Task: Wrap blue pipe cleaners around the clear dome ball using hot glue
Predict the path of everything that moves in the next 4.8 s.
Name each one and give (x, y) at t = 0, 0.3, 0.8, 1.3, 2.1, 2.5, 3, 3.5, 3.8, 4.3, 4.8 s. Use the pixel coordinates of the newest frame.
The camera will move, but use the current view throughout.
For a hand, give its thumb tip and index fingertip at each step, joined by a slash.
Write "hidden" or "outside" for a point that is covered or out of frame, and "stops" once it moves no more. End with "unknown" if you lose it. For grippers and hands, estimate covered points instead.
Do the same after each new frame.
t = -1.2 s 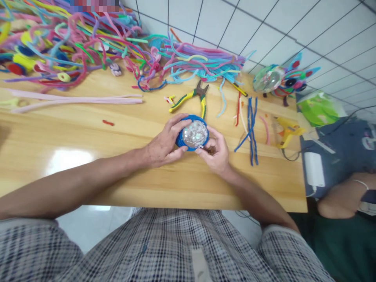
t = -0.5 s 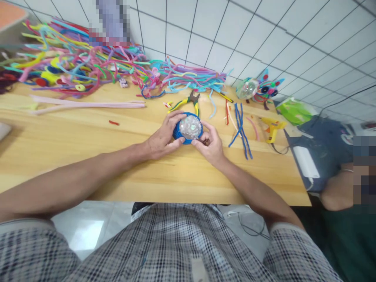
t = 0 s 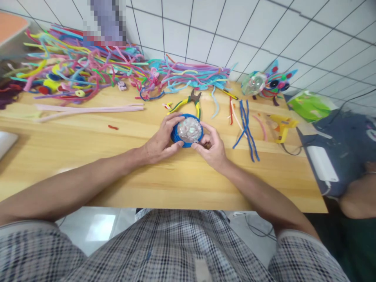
clear ball wrapped with blue pipe cleaners: (188, 131) (188, 130) (192, 130) (200, 129) (200, 130) (199, 130) stops
left hand: (184, 146)/(185, 119) (183, 145)/(186, 118) (187, 145)/(190, 119) (197, 139)/(198, 116) (195, 146)/(197, 118) (194, 146)/(197, 116) (198, 148)/(196, 117) (198, 148)/(196, 117) (198, 148)/(196, 117) (196, 145)/(194, 115) (197, 146)/(193, 116)
right hand: (190, 144)/(197, 123) (189, 144)/(196, 123) (193, 143)/(199, 123) (201, 139)/(206, 120) (198, 143)/(206, 124) (199, 143)/(205, 123) (198, 143)/(206, 123) (200, 142)/(206, 124) (200, 141)/(206, 125) (219, 124)/(215, 119) (226, 124)/(226, 113)

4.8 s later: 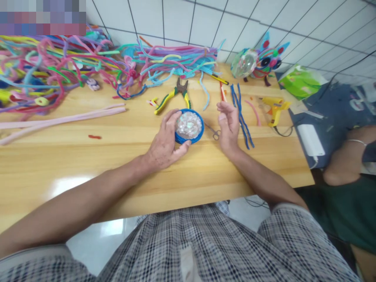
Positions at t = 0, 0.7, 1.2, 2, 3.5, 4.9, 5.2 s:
left hand: (191, 144)/(183, 113) (192, 146)/(186, 114) (188, 146)/(186, 114) (186, 143)/(187, 114) stops
right hand: (219, 117)/(218, 103) (193, 143)/(198, 112) stops

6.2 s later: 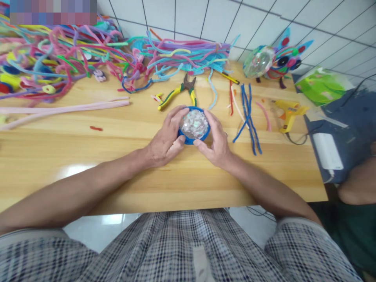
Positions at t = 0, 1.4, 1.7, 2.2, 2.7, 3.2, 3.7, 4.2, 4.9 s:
left hand: (186, 141)/(190, 110) (187, 142)/(191, 110) (187, 143)/(191, 111) (187, 143)/(191, 110) (190, 145)/(190, 110) stops

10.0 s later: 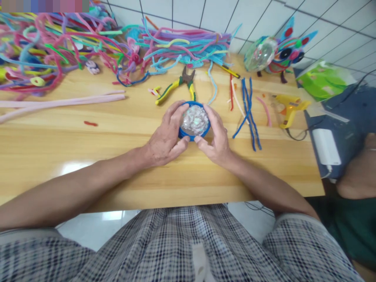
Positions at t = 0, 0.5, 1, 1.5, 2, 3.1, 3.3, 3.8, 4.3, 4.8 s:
clear ball wrapped with blue pipe cleaners: (194, 121) (194, 121) (193, 121) (193, 121) (192, 122) (188, 128) (187, 129) (185, 125) (185, 124) (187, 121)
left hand: (190, 143)/(191, 107) (191, 142)/(191, 107) (191, 143)/(190, 106) (190, 142)/(190, 107) (190, 146)/(189, 110) (183, 123)/(186, 111) (183, 127)/(188, 109) (179, 124)/(181, 108) (183, 127)/(183, 106) (185, 122)/(184, 103)
right hand: (194, 140)/(203, 107) (194, 140)/(203, 106) (195, 141)/(202, 106) (195, 141)/(204, 106) (194, 146)/(204, 109) (196, 145)/(197, 115) (197, 144)/(199, 114) (236, 114)/(230, 99) (212, 118)/(210, 120) (209, 117)/(206, 118)

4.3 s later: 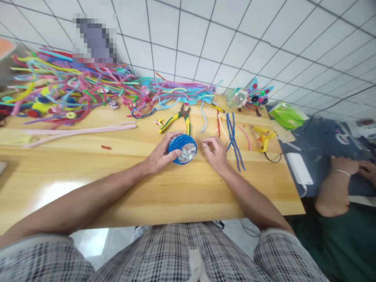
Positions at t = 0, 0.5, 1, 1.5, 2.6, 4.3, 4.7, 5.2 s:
yellow hot glue gun: (264, 136) (264, 136) (264, 136) (264, 136) (264, 136) hidden (245, 133) (216, 144)
left hand: (180, 151)/(181, 134) (182, 148)/(182, 132) (186, 146)/(183, 132) (190, 162)/(182, 134) (182, 149)/(175, 132) (187, 151)/(181, 132) (185, 148)/(179, 131) (185, 148)/(180, 130)

